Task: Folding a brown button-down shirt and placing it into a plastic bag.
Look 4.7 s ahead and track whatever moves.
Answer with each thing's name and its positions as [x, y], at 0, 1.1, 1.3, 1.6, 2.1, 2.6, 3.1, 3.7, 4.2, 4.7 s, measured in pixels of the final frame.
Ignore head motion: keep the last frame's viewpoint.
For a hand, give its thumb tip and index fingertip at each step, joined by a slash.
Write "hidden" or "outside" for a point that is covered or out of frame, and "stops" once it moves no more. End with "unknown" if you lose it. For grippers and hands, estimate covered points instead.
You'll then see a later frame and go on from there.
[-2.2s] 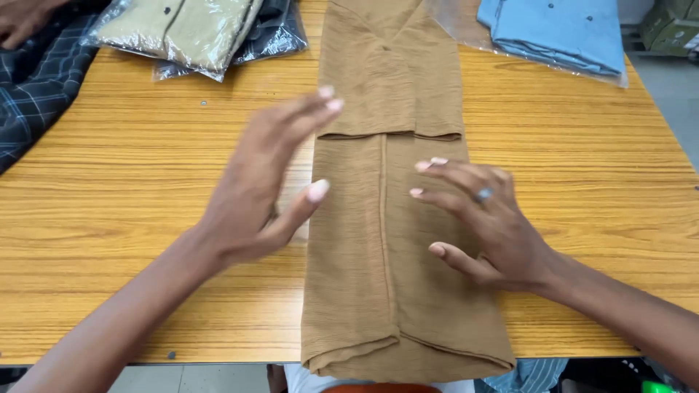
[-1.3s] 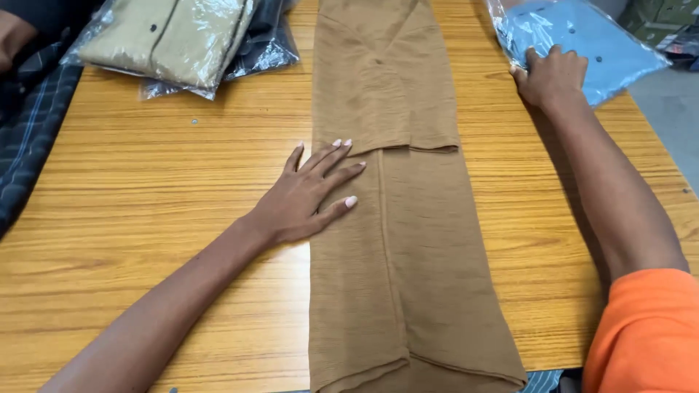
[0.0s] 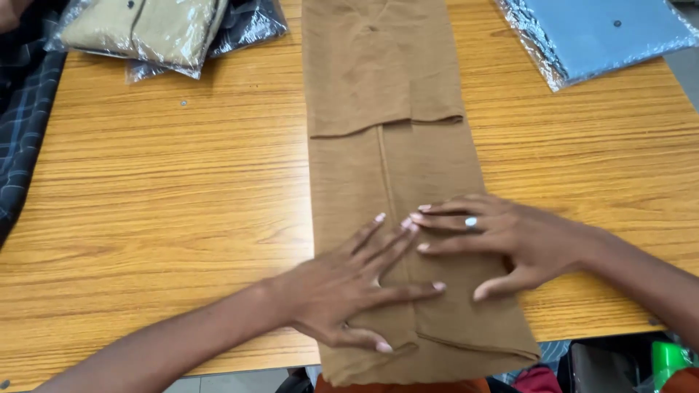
brown button-down shirt: [395, 186] [395, 186] [395, 186] [395, 186] [395, 186] [412, 194] [406, 206] [411, 207] [391, 192] [391, 192]
left hand: [390, 356]/[440, 291] outside/[542, 352] [504, 324]/[534, 307] [478, 331]/[498, 307] [411, 143]/[425, 119] [415, 150]/[440, 126] [451, 111]/[476, 109] [467, 125]/[481, 110] stops
right hand: [474, 294]/[427, 244] [427, 233]/[399, 178] [436, 206]/[412, 160] [435, 222]/[409, 167] [454, 226]/[425, 208] [480, 132]/[463, 126] [473, 141]/[462, 135] [503, 222]/[494, 220] [537, 224]/[526, 208] [433, 226]/[414, 174]

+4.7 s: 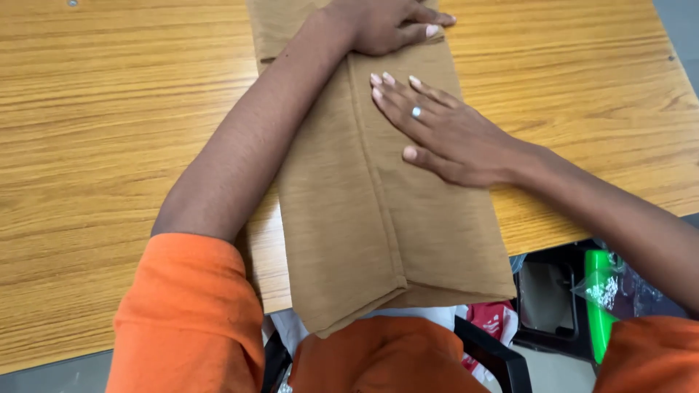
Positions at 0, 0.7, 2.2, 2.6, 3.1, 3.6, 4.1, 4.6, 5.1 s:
right hand: [402, 150]/[380, 90] [451, 306]/[406, 275] [401, 263]/[383, 205] [443, 260]/[400, 213] [396, 142]/[379, 84] [408, 193]/[390, 131] [404, 137]/[413, 45] [396, 180]/[381, 116] [427, 272]/[412, 234]

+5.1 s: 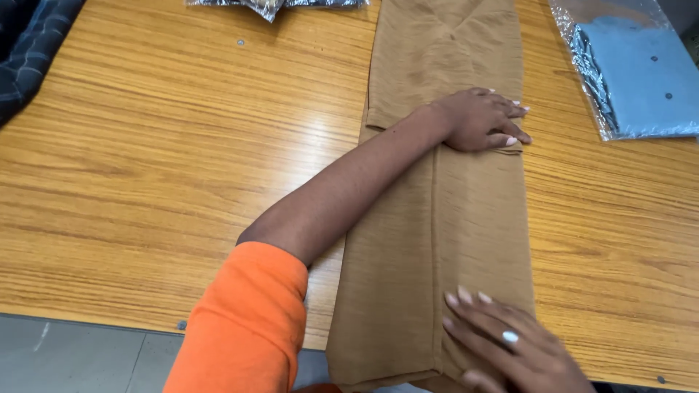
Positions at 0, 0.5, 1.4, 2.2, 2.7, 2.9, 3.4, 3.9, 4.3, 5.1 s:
left hand: [513, 143]/[528, 142] [511, 143]/[529, 143] [517, 148]/[532, 146] [516, 143]/[529, 142] [507, 146]/[523, 146] [508, 146]/[523, 146] [511, 147]/[529, 145] [509, 151]/[527, 149] [508, 153]/[527, 150] [463, 113]/[443, 57]
right hand: [466, 368]/[461, 323] [458, 240]/[456, 190] [489, 301]/[477, 240] [496, 375]/[464, 349] [408, 343]/[370, 291] [413, 371]/[370, 333] [402, 266]/[378, 229] [387, 355]/[343, 335] [381, 377]/[337, 358] [387, 379]/[338, 371]

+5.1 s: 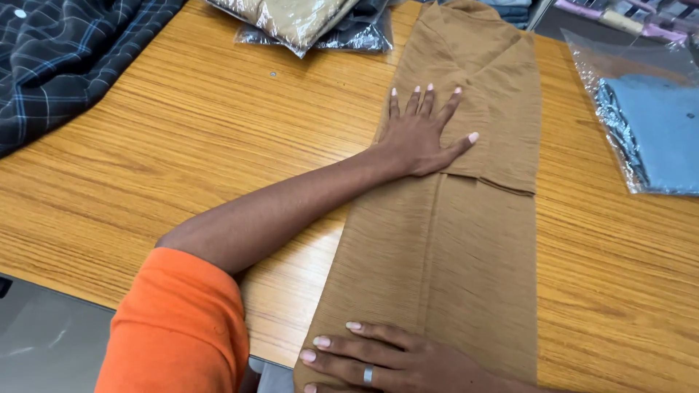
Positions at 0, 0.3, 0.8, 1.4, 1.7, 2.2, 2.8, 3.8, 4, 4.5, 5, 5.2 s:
brown button-down shirt: [448, 202] [448, 202] [448, 202] [448, 202] [448, 202] [448, 202] [448, 202] [448, 202] [448, 202] [422, 210] [437, 217] [440, 212]
left hand: [473, 139]/[456, 86] [476, 155]/[467, 95] [478, 160]/[472, 104] [476, 156]/[480, 110] [473, 157]/[478, 111] [472, 154]/[478, 110] [476, 151]/[480, 107] [475, 122]/[484, 83] [475, 123]/[484, 84] [471, 118]/[479, 81] [476, 123]/[485, 86] [477, 123]/[486, 85]
right hand: outside/[310, 388] outside/[313, 383] outside/[309, 387] outside/[314, 377] outside/[314, 386] [382, 322]/[362, 259] outside/[339, 384] [360, 365]/[324, 281] [371, 388]/[317, 354] [332, 380]/[312, 329] [349, 381]/[330, 358] [363, 355]/[353, 331]

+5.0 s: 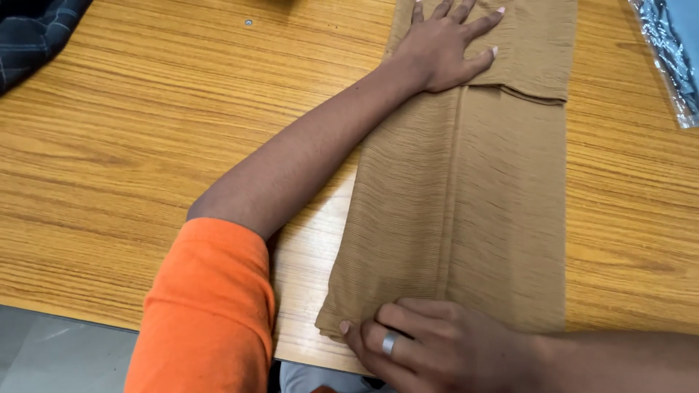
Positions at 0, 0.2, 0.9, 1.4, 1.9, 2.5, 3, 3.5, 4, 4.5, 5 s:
right hand: [375, 348]/[353, 327] [389, 323]/[375, 298] [374, 343]/[311, 300] [407, 225]/[367, 163] [397, 374]/[327, 330] [436, 234]/[398, 178] [448, 188]/[413, 156] [440, 208]/[405, 183] [437, 204]/[407, 176] [425, 218]/[406, 146] [435, 368]/[358, 321]

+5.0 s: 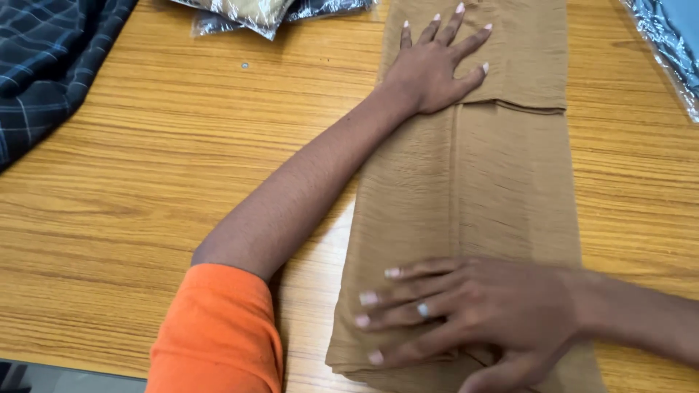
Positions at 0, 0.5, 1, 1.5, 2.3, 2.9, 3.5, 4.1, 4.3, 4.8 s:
left hand: [483, 73]/[489, 26] [481, 72]/[485, 27] [480, 71]/[484, 27] [480, 75]/[484, 30] [484, 77]/[488, 32] [485, 81]/[492, 34] [482, 81]/[490, 35] [479, 79]/[488, 40] [496, 77]/[511, 34] [433, 315]/[466, 247]
right hand: [455, 390]/[371, 346] [412, 391]/[335, 319] [425, 195]/[412, 131] [420, 380]/[353, 311] [409, 315]/[373, 236] [401, 334]/[362, 257] [413, 265]/[380, 218] outside/[366, 314] outside/[364, 319] outside/[395, 342]

